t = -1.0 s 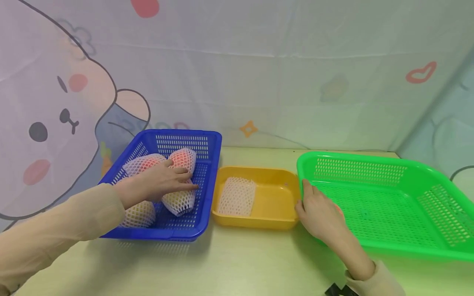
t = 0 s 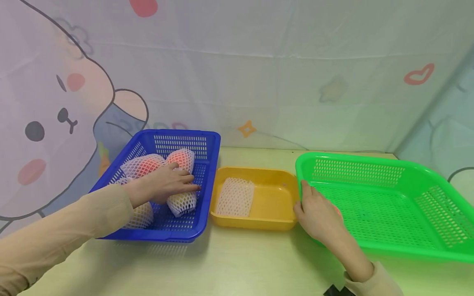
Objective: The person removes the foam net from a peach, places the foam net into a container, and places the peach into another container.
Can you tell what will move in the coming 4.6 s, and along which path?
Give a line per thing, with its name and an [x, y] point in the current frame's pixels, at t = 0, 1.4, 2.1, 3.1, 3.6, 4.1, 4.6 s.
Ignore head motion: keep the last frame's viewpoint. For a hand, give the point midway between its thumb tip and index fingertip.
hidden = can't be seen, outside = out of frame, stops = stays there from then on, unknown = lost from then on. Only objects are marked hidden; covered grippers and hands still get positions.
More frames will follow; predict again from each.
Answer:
yellow peach: [180, 198] [173, 197] [173, 193] [180, 190] [182, 189] [187, 187] [192, 186]
white foam net sleeve: [181, 201] [175, 199] [176, 194] [183, 191] [186, 190] [190, 187] [196, 187]
left hand: [186, 189] [176, 191] [176, 188] [184, 184] [186, 183] [189, 182] [194, 181]

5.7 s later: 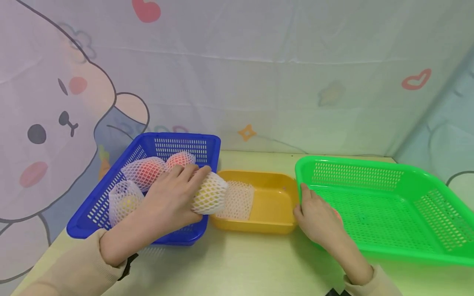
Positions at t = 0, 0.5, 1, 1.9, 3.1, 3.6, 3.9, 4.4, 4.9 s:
yellow peach: [206, 193] [211, 192] [214, 192] [225, 198] [238, 206] [244, 213] [246, 216] [249, 217] [253, 220]
white foam net sleeve: [210, 194] [215, 192] [219, 192] [230, 199] [241, 207] [247, 214] [249, 216] [252, 219] [255, 221]
left hand: [205, 188] [211, 187] [214, 188] [222, 194] [234, 201] [239, 207] [242, 209] [245, 210] [249, 214]
right hand: [297, 191] [297, 191] [297, 191] [295, 191] [278, 205] [261, 215] [258, 215] [259, 217] [257, 220]

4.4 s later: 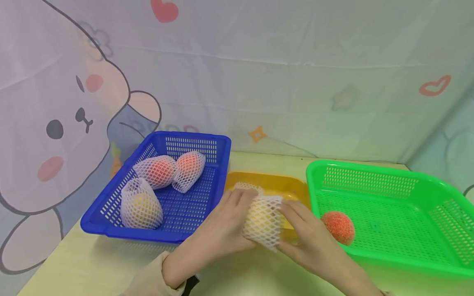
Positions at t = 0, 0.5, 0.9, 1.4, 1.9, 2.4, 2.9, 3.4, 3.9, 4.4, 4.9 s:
yellow peach: [259, 220] [264, 223] [266, 225] [267, 228] [268, 227] [269, 224] [270, 223] [271, 224] [274, 223] [280, 220] [285, 218]
left hand: [255, 213] [260, 216] [261, 217] [263, 220] [258, 218] [257, 215] [252, 208] [250, 206] [249, 206] [246, 208] [243, 208]
right hand: [270, 220] [268, 223] [268, 223] [269, 226] [271, 229] [275, 226] [275, 225] [275, 226] [277, 224] [282, 220] [286, 216]

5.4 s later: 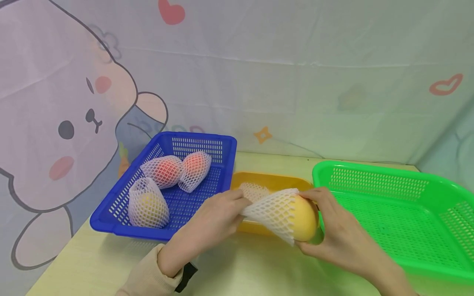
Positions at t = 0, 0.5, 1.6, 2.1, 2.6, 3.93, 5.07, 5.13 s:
yellow peach: [296, 217] [305, 211] [320, 201] [331, 200] [338, 199] [372, 209] [383, 234] [383, 235]
white foam net sleeve: [275, 214] [275, 208] [275, 196] [279, 193] [275, 185] [280, 190] stops
left hand: [244, 207] [246, 204] [244, 197] [248, 200] [250, 196] [270, 196] [278, 193] [278, 193]
right hand: [295, 215] [302, 211] [315, 202] [324, 201] [331, 199] [362, 207] [373, 225] [372, 226]

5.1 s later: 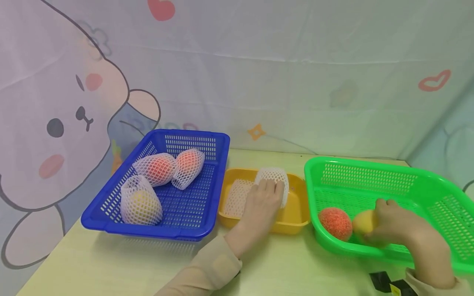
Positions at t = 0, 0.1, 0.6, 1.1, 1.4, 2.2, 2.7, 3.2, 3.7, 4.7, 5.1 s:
white foam net sleeve: [272, 183] [272, 183] [267, 183] [267, 185] [265, 188] [263, 191] stops
left hand: [270, 189] [270, 189] [271, 191] [278, 201] [283, 203] [284, 208] [284, 206] [286, 203] [285, 202] [286, 199] [285, 198]

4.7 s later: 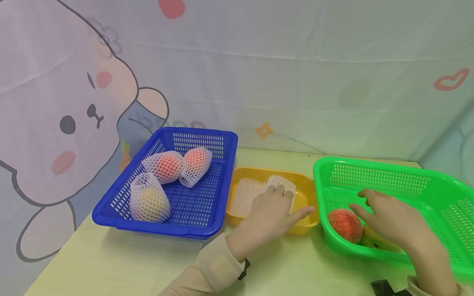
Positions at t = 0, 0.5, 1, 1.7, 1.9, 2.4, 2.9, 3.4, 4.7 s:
left hand: [294, 199] [294, 198] [294, 198] [291, 193] [289, 191] [276, 186] [258, 188] [240, 190] [209, 201]
right hand: [343, 199] [335, 196] [329, 191] [316, 193] stops

